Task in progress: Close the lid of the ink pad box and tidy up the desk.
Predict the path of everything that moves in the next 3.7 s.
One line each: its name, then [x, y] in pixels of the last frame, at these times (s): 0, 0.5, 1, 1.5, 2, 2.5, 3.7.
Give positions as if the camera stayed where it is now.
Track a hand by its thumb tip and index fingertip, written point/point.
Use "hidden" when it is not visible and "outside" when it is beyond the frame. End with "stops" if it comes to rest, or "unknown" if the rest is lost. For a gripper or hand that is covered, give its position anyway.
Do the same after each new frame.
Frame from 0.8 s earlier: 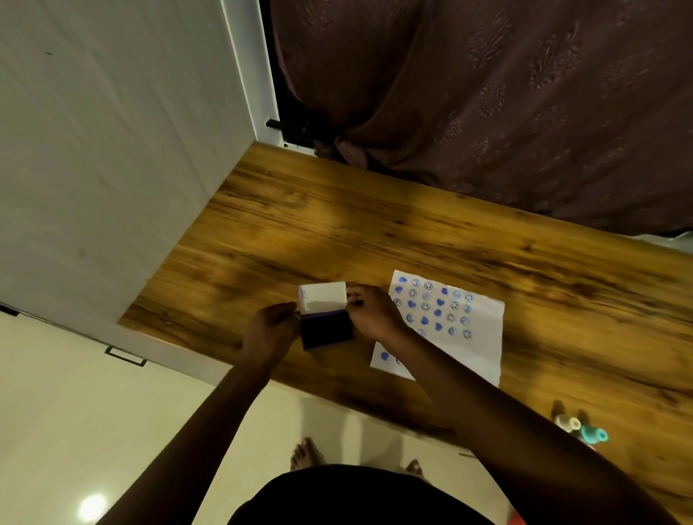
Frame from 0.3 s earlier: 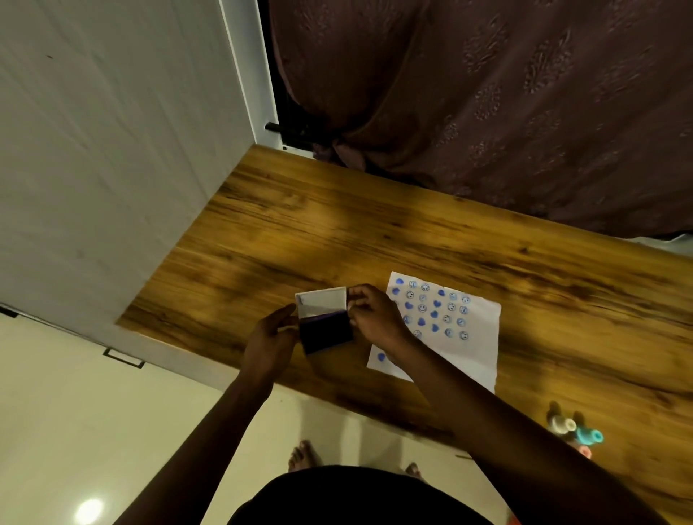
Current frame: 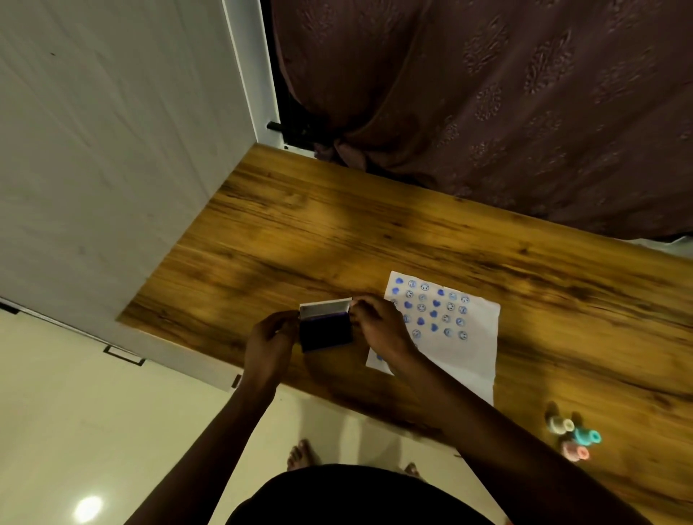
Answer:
ink pad box with white lid: [326, 326] [325, 331] [325, 333] [323, 334] [347, 316] [464, 318] [554, 375]
left hand: [290, 322]/[302, 313] [300, 334]/[297, 322] [300, 343]/[292, 332] [300, 344]/[296, 337] [326, 328]/[320, 317] [434, 325]/[434, 311] [528, 369]/[530, 357]
right hand: [355, 299]/[347, 302] [343, 325]/[345, 317] [348, 335]/[347, 323] [348, 340]/[344, 326] [371, 323]/[368, 307] [491, 335]/[493, 317] [584, 398]/[582, 383]

